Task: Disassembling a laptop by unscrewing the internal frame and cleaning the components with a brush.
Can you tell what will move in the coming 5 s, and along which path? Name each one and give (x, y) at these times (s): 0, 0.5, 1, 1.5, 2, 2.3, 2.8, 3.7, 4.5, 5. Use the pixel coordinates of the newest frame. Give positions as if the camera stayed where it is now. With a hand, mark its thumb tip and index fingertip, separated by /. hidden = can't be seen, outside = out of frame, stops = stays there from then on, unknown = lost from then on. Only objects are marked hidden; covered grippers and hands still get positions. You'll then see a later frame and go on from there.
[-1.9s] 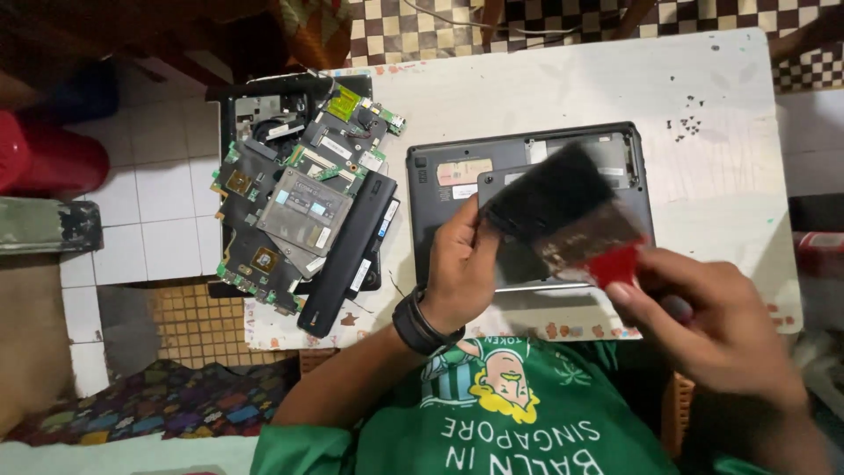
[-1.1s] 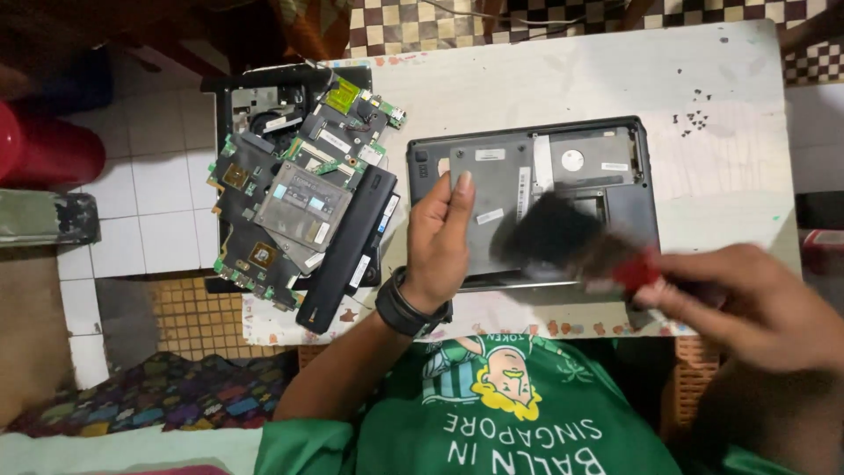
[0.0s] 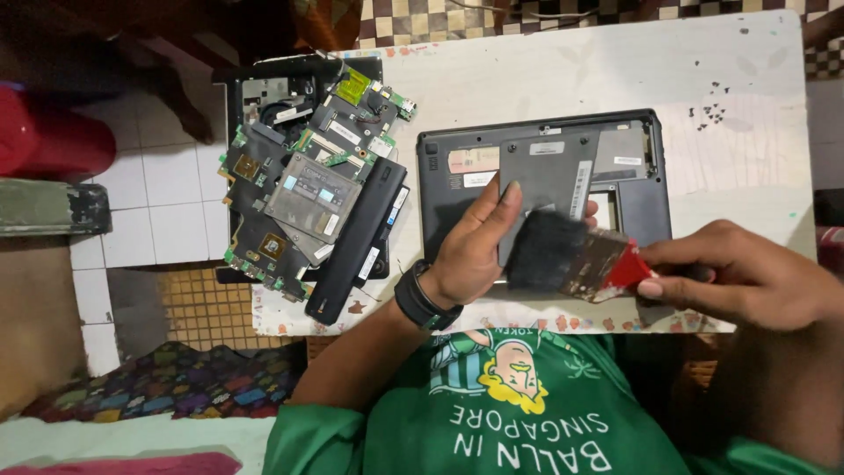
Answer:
red-handled paintbrush: (601, 265) (602, 257) (613, 239) (639, 221) (623, 251) (649, 208) (603, 263) (607, 231) (584, 264) (608, 252)
grey laptop cover panel: (547, 191) (556, 218) (534, 216) (522, 207) (524, 207) (527, 215) (542, 207) (528, 226) (536, 213) (523, 216)
left hand: (513, 192)/(544, 167) (492, 191)/(583, 213) (468, 179)/(559, 184) (471, 233)/(472, 182) (484, 221)/(477, 176) (482, 205)/(523, 188) (502, 230)/(502, 192) (480, 209)/(542, 211) (468, 188)/(542, 193) (472, 206)/(496, 182)
right hand: (651, 291)/(619, 293) (649, 277)/(627, 279) (655, 274)/(628, 279) (673, 276)/(647, 266) (670, 274)/(645, 268) (684, 253)/(663, 248) (662, 283)/(630, 267) (647, 262)/(631, 245) (634, 290)/(597, 271) (654, 276)/(629, 268)

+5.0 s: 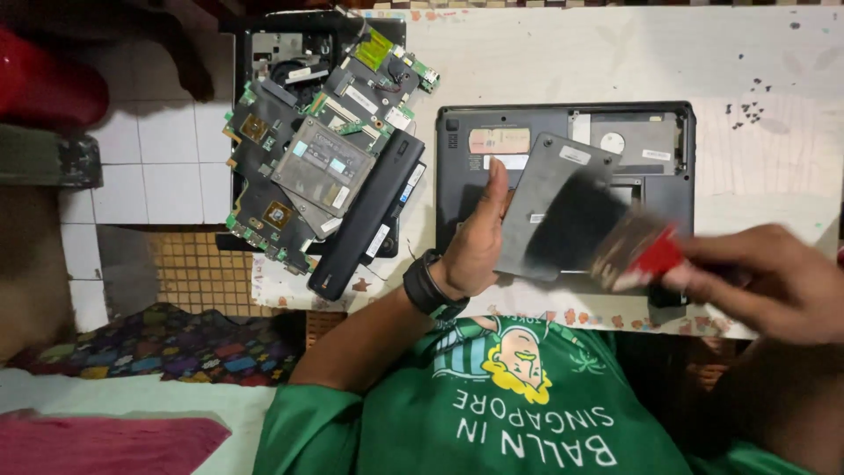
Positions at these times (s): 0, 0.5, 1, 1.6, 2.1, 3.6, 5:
red-handled paintbrush: (633, 249) (668, 201) (630, 244) (601, 266) (630, 226) (627, 245) (666, 195)
grey laptop cover panel: (547, 205) (544, 206) (548, 198) (565, 211) (545, 206) (551, 187) (546, 201)
left hand: (495, 190)/(522, 167) (504, 187)/(532, 174) (507, 190)/(559, 193) (503, 181)/(536, 164) (508, 205)/(537, 181) (492, 201)/(530, 175) (502, 190)/(543, 164)
right hand: (681, 278)/(654, 268) (694, 256)/(664, 241) (683, 269)/(660, 252) (656, 289)/(628, 272) (672, 269)/(643, 259) (671, 280)/(642, 258) (695, 248)/(669, 236)

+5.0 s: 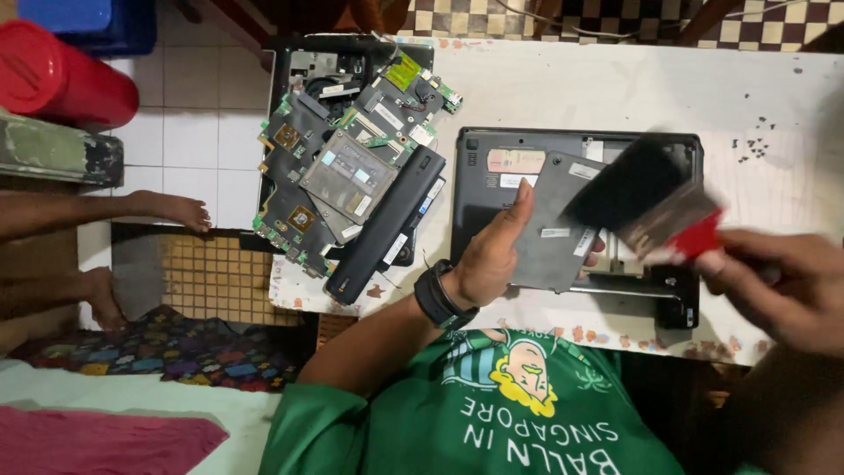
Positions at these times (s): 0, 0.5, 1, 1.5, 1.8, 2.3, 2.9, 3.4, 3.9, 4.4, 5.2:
red-handled paintbrush: (673, 222) (619, 287) (639, 268) (674, 222) (666, 227) (640, 250) (698, 183) (609, 248) (618, 265) (657, 235) (729, 171)
left hand: (516, 209)/(556, 187) (505, 239)/(525, 197) (511, 225)/(549, 206) (513, 207)/(568, 210) (511, 205)/(567, 207) (517, 218)/(544, 192) (515, 188)/(590, 220) (523, 209)/(545, 189) (514, 182)/(575, 190) (505, 178)/(580, 193) (505, 174)/(593, 198)
right hand: (699, 273)/(675, 261) (677, 308)/(647, 292) (683, 303)/(652, 289) (704, 280)/(677, 254) (706, 276)/(679, 261) (682, 288)/(659, 268) (705, 246)/(702, 233) (655, 286)/(632, 259) (669, 293)/(637, 261) (694, 280)/(666, 252) (747, 222)/(733, 208)

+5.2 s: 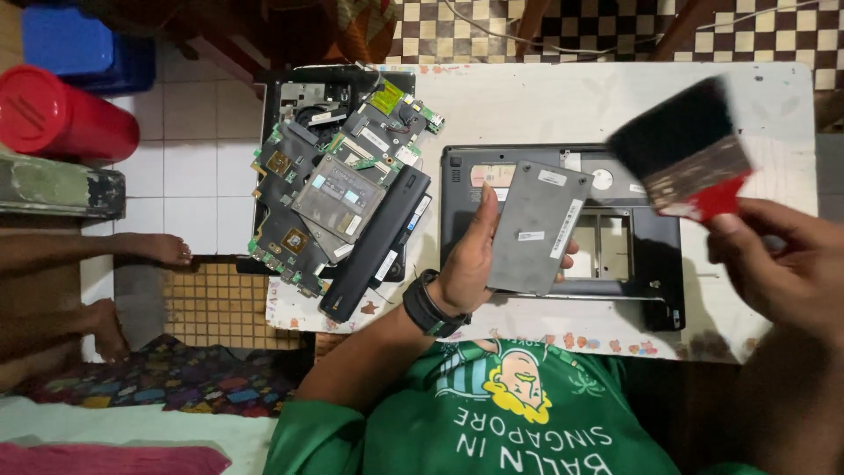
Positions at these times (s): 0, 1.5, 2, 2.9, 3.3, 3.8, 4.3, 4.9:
red-handled paintbrush: (699, 177) (643, 190) (651, 184) (644, 162) (619, 169) (672, 274) (737, 146) (711, 183)
grey laptop cover panel: (537, 228) (355, 188) (358, 190) (346, 194) stops
left hand: (482, 192)/(569, 210) (354, 194)/(325, 158) (364, 196)/(336, 163) (487, 317)/(489, 286) stops
right hand: (720, 225)/(707, 213) (667, 227)/(663, 219) (678, 234)/(709, 180) (678, 174)/(675, 159) (645, 186)/(642, 195) (698, 236)/(695, 255) (774, 167)/(768, 166) (736, 220)/(735, 201)

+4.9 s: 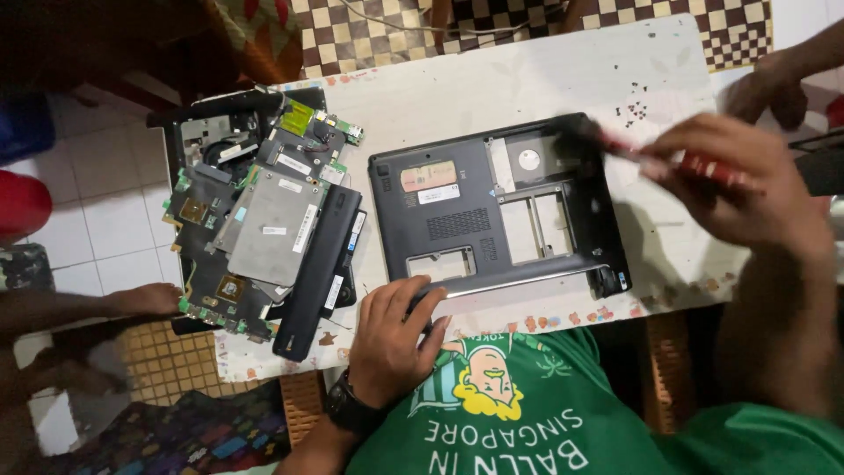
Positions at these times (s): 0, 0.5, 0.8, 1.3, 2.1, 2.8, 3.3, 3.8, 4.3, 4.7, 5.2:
red-handled paintbrush: (626, 148) (588, 233) (576, 211) (586, 251) (547, 225) (560, 190) (566, 245) (561, 200) (566, 154) (572, 220) (576, 200)
right hand: (655, 180)/(650, 161) (665, 254)/(621, 235) (632, 251)/(604, 224) (648, 276)/(618, 259) (618, 261)/(582, 231) (591, 199)/(588, 200) (596, 216)/(590, 216) (598, 176)/(596, 186) (603, 141)/(609, 152) (604, 175)/(606, 188) (604, 198)/(609, 217)

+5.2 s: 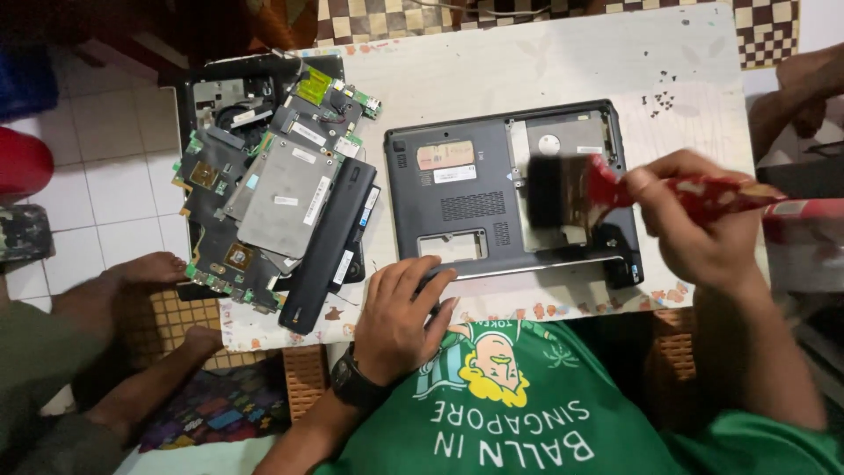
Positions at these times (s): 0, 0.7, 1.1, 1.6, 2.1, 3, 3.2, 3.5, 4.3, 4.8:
red-handled paintbrush: (600, 189) (641, 208) (641, 216) (654, 197) (574, 249) (579, 105) (567, 182) (567, 162) (564, 151) (569, 143)
right hand: (630, 188)/(632, 208) (685, 176)/(689, 193) (678, 186)/(679, 204) (687, 185)/(690, 208) (612, 276)/(600, 256) (602, 120)/(606, 118) (593, 147)/(600, 162) (587, 146)/(588, 156) (585, 131)/(590, 146) (595, 128)/(600, 142)

